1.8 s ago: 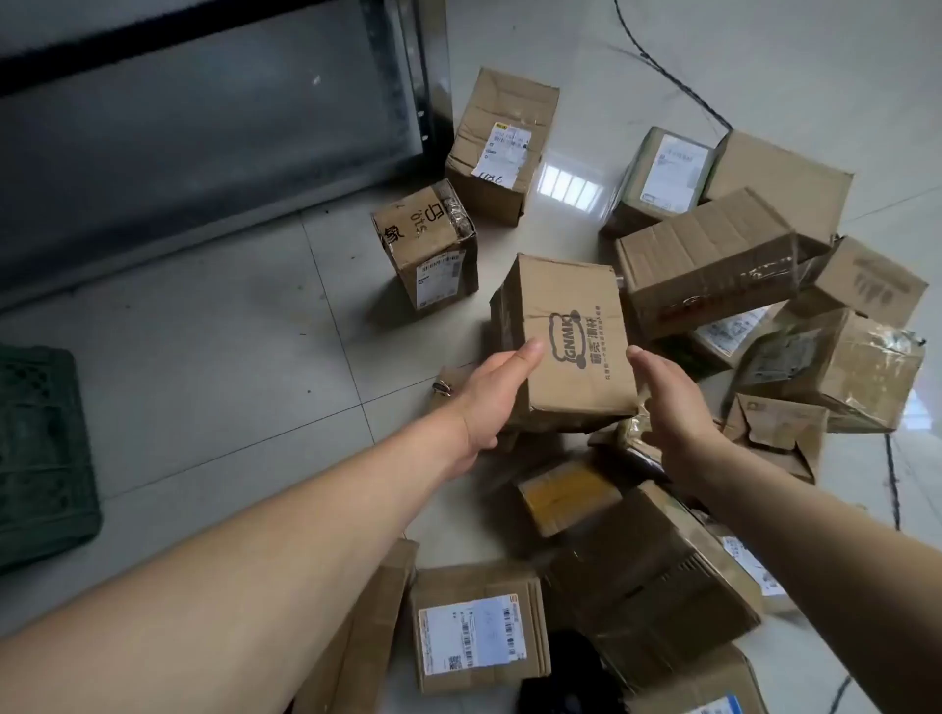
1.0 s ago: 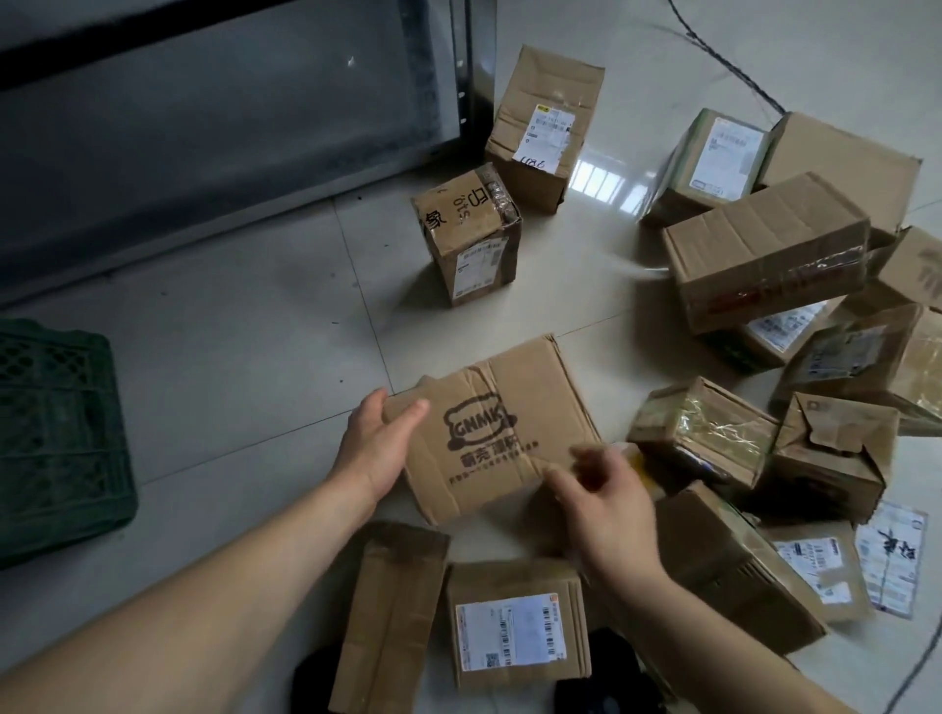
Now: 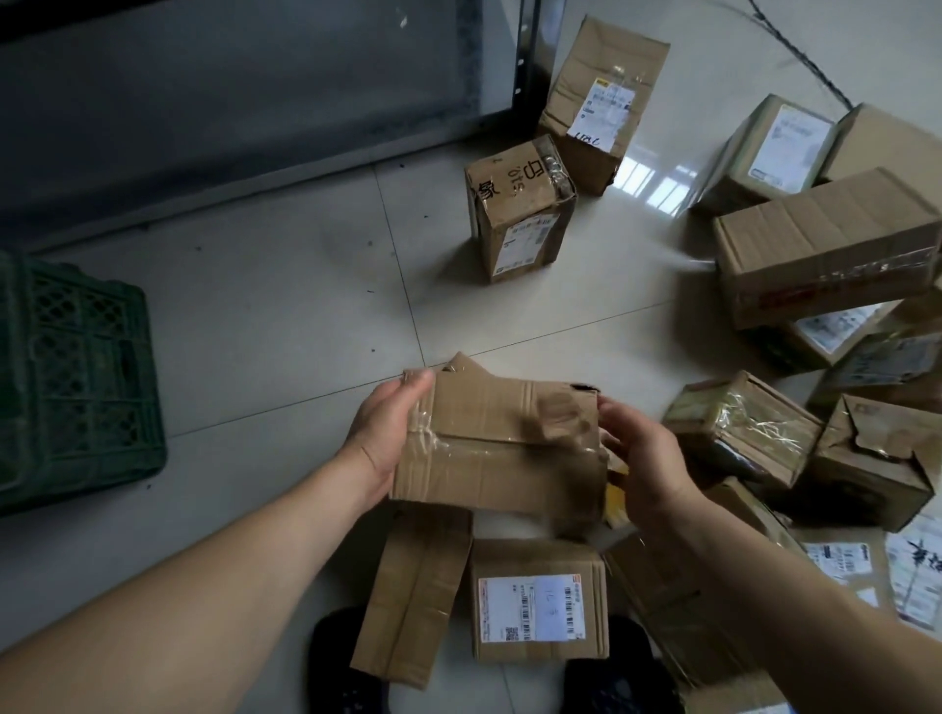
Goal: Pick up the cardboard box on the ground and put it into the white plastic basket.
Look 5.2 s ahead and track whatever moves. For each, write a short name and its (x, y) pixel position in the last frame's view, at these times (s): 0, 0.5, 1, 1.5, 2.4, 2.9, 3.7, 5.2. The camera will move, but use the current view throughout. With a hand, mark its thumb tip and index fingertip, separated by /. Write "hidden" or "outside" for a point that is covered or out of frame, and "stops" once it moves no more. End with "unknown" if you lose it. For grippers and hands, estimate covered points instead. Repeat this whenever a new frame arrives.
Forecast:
cardboard box with GNMK logo and 7786 label: (500, 445) (498, 431) (468, 391) (423, 404) hidden hidden hidden hidden
left hand: (428, 359)/(445, 383) (411, 396)/(418, 403) (88, 270)/(250, 318) outside/(15, 272) unknown
right hand: (593, 405)/(576, 396) (557, 401)/(604, 374) (579, 245)/(626, 311) unknown

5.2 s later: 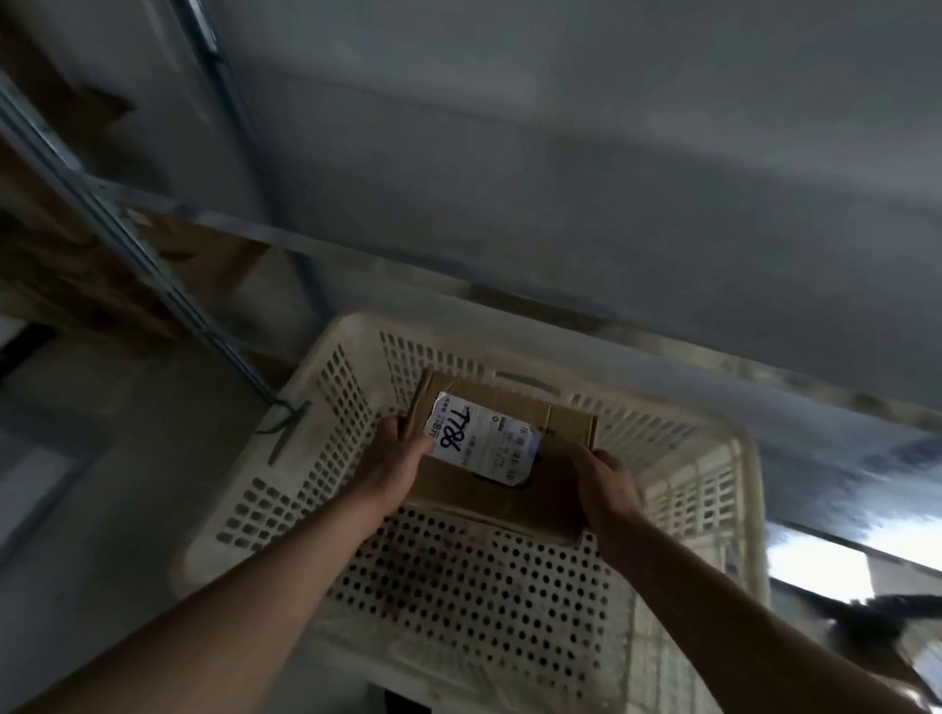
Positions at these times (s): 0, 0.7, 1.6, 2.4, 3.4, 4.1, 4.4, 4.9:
cardboard box with GNMK logo and 7786 label: (497, 455) (435, 445) (422, 439) (393, 410) stops
left hand: (439, 434)/(427, 427) (368, 439)/(380, 414) (388, 457)/(368, 436) (573, 481)/(556, 494) outside outside outside outside
right hand: (564, 442)/(561, 458) (452, 449)/(465, 434) (448, 455)/(463, 427) (665, 486)/(627, 451) outside unknown

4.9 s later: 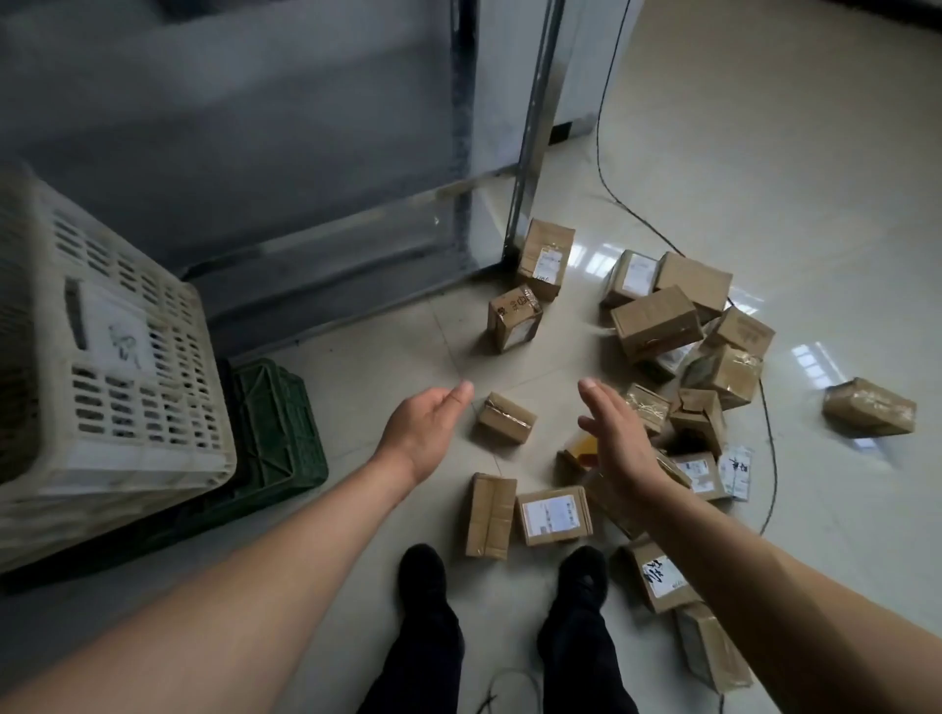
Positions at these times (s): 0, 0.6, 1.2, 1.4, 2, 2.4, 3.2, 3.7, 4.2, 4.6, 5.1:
small cardboard box with white and lilac label: (553, 515) (553, 515) (557, 511) (550, 514) (550, 488) (503, 424) (227, 292) outside outside outside outside
left hand: (464, 379)/(457, 423) (530, 469)/(529, 493) (546, 485)/(530, 498) (536, 487)/(518, 501) (526, 471)/(526, 478) (462, 410)/(472, 415) outside/(94, 311) outside outside outside outside
right hand: (581, 378)/(583, 371) (581, 456)/(582, 459) (574, 478)/(584, 485) (569, 477)/(576, 484) (570, 460)/(579, 464) (545, 389)/(538, 397) (214, 180)/(294, 208) outside outside outside outside

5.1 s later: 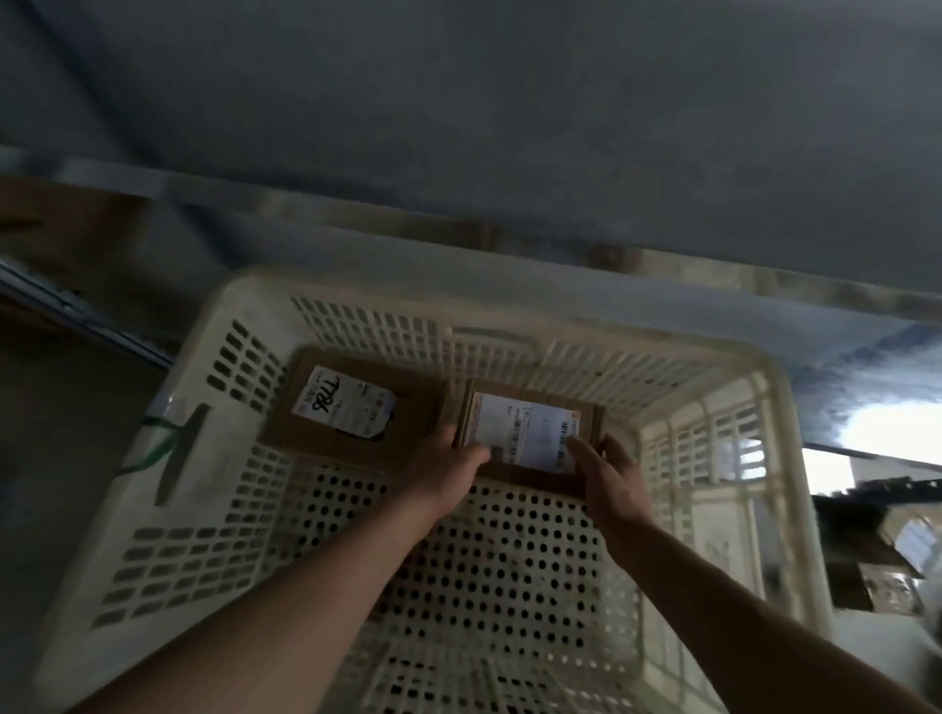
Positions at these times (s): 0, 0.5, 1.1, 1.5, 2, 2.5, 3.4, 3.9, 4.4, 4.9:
small cardboard box with white and lilac label: (528, 437) (495, 425) (492, 428) (486, 433) stops
left hand: (487, 442)/(478, 426) (482, 456)/(467, 436) (497, 465)/(477, 435) (575, 460)/(519, 436) (845, 670)/(755, 657) outside outside outside outside outside
right hand: (562, 435)/(562, 436) (512, 443)/(516, 416) (528, 454)/(528, 430) (594, 453)/(593, 422) outside/(897, 628) outside outside outside outside outside

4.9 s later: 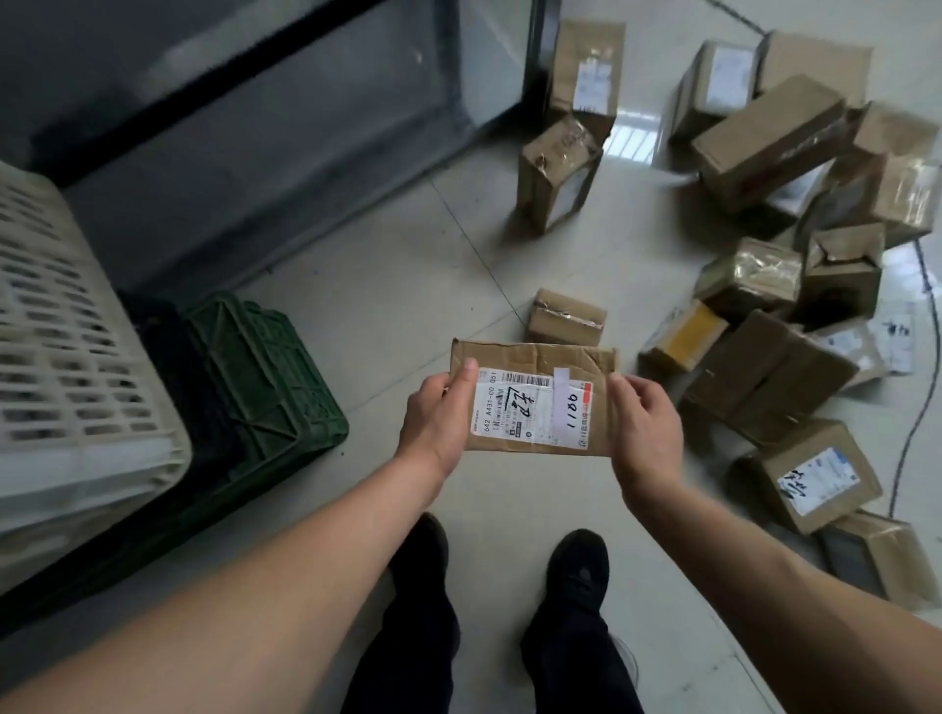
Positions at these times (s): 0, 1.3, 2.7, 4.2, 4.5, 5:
narrow cardboard box with 0011 label: (531, 399) hidden outside outside outside outside

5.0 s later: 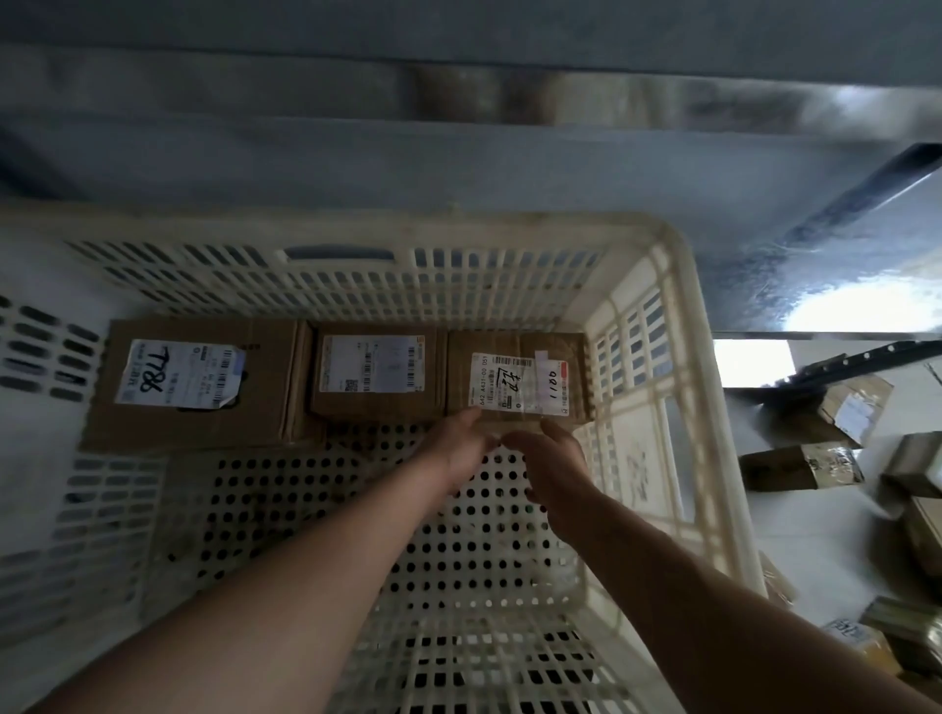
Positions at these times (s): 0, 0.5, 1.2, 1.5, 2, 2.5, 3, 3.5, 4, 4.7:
wide taped cardboard box: outside outside outside outside outside outside outside outside outside (792, 713)
left hand: (494, 427)/(482, 399) (553, 393)/(557, 437) outside unknown
right hand: (507, 433)/(507, 419) (608, 423)/(558, 426) outside outside outside outside outside outside outside outside

